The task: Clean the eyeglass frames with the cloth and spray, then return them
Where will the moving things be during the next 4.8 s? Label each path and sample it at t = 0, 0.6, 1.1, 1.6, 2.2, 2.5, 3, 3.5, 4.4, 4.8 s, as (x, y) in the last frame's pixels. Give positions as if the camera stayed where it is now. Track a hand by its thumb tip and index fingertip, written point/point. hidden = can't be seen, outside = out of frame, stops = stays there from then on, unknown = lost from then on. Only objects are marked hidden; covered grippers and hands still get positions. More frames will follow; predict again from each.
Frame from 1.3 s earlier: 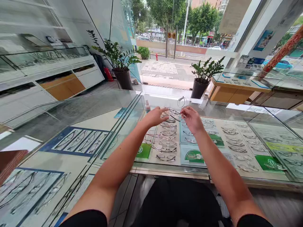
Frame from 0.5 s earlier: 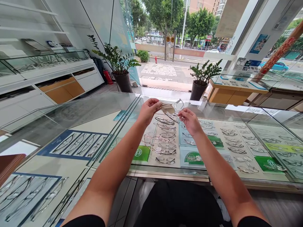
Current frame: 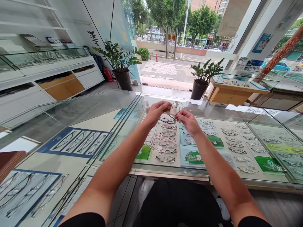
thin metal eyeglasses with tag: (177, 111) (177, 111) (176, 111) (175, 112) (179, 109) (184, 106) (182, 107) stops
beige cleaning cloth: (171, 110) (173, 114) (178, 110) (178, 110) (176, 110) (175, 115) (176, 117) (177, 120) stops
left hand: (170, 104)/(170, 106) (175, 108)/(175, 112) (177, 110)/(177, 111) (178, 113)/(178, 111) (173, 105)/(176, 108) (175, 108)/(178, 110) (179, 113)/(181, 117) (181, 114)/(179, 121) stops
right hand: (177, 114)/(178, 118) (175, 116)/(176, 119) (173, 118)/(173, 117) (175, 117)/(174, 119) (183, 111)/(182, 114) (186, 108)/(187, 110) (183, 109)/(183, 111) (180, 112)/(180, 113) stops

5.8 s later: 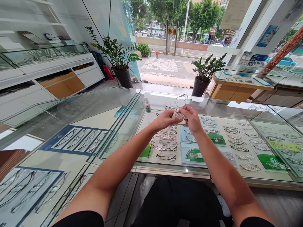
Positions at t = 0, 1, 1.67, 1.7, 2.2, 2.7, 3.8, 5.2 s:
thin metal eyeglasses with tag: (181, 105) (180, 106) (181, 106) (181, 106) (181, 106) (181, 106) (176, 107) (174, 111)
beige cleaning cloth: (179, 118) (180, 117) (179, 118) (180, 118) (179, 117) (179, 117) (164, 106) (164, 106)
left hand: (185, 120)/(179, 121) (185, 120)/(179, 121) (185, 118)/(177, 121) (184, 116)/(177, 121) (184, 115)/(178, 120) (183, 115)/(179, 119) (173, 107)/(171, 99) (173, 105)/(172, 102)
right hand: (180, 108)/(180, 113) (180, 108)/(180, 114) (179, 109)/(180, 113) (179, 109)/(181, 113) (180, 109)/(180, 112) (180, 108)/(180, 111) (180, 111)/(179, 115) (178, 115)/(178, 119)

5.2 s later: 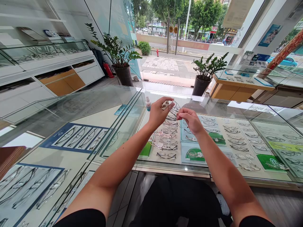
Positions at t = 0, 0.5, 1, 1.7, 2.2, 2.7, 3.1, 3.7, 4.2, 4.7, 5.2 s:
left hand: (174, 103)/(174, 101) (172, 102)/(172, 101) (175, 103)/(173, 103) (176, 103)/(172, 105) (176, 102)/(170, 106) (176, 103)/(171, 107) (176, 103)/(171, 107) (175, 104)/(171, 107) (175, 105)/(171, 108) (176, 107)/(173, 109) (178, 108)/(174, 109)
right hand: (179, 114)/(180, 118) (175, 115)/(176, 120) (177, 113)/(177, 118) (181, 109)/(180, 114) (182, 107)/(181, 112) (180, 109)/(179, 114) (178, 110)/(178, 115) (179, 111)/(178, 115) (176, 113)/(177, 117) (176, 112)/(177, 116) (180, 108)/(178, 112)

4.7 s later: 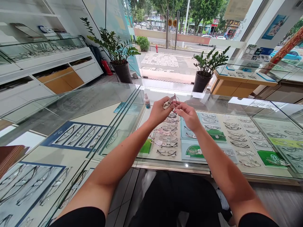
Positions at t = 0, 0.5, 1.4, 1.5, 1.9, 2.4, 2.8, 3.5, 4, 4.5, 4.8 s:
thin metal eyeglasses with tag: (176, 104) (177, 103) (181, 101) (180, 101) (179, 102) (182, 101) (181, 102) (175, 104) (175, 106) (174, 107) (176, 111)
beige cleaning cloth: (167, 105) (167, 104) (166, 105) (166, 105) (167, 105) (159, 101) (137, 93) (141, 113) stops
left hand: (175, 104)/(172, 106) (177, 105)/(173, 106) (175, 105)/(174, 101) (176, 104)/(176, 101) (177, 105)/(180, 104) (166, 97)/(164, 102) (137, 84)/(136, 90) (168, 102)/(166, 96) (180, 115)/(179, 100) (180, 117)/(179, 100) (178, 121)/(183, 104)
right hand: (174, 109)/(176, 113) (179, 105)/(177, 109) (182, 103)/(180, 104) (182, 103)/(180, 105) (179, 104)/(179, 107) (181, 102)/(180, 104) (181, 103)/(183, 106) (177, 106)/(179, 109) (176, 107)/(177, 111) (175, 110)/(177, 112) (172, 114)/(174, 118)

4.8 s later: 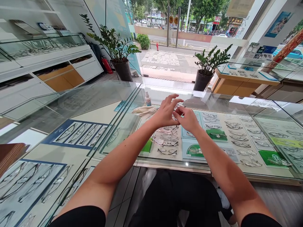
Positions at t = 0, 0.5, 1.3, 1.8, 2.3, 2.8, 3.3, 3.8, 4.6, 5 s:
left hand: (179, 119)/(185, 102) (183, 124)/(184, 101) (184, 126)/(184, 97) (179, 106)/(176, 106) (177, 106)/(175, 108) (176, 106)/(173, 107) (165, 117)/(165, 116) (160, 123)/(162, 122) stops
right hand: (174, 113)/(176, 116) (177, 109)/(179, 114) (177, 107)/(179, 111) (179, 106)/(176, 107) (178, 107)/(174, 108) (178, 108)/(174, 107) (191, 101)/(189, 105) (188, 102)/(187, 107) (172, 118)/(171, 117) (169, 116)/(169, 118)

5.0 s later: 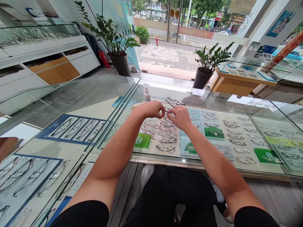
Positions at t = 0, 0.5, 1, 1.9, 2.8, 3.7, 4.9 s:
thin dark-rimmed eyeglasses: (166, 117) (166, 117) (173, 104) (177, 101) (182, 100) (195, 91) (177, 100)
small spray bottle: (147, 95) (147, 95) (147, 95) (147, 95) (147, 95) (147, 96) (165, 101)
left hand: (159, 118)/(162, 119) (159, 121)/(161, 121) (174, 105)/(172, 112) (178, 100)/(176, 106) (174, 98)/(176, 97) (153, 96)/(150, 94) (167, 86)/(166, 106)
right hand: (168, 114)/(168, 115) (170, 115)/(171, 118) (182, 102)/(180, 106) (180, 102)/(180, 104) (185, 100)/(186, 104) (196, 95)/(194, 97) (178, 104)/(178, 107)

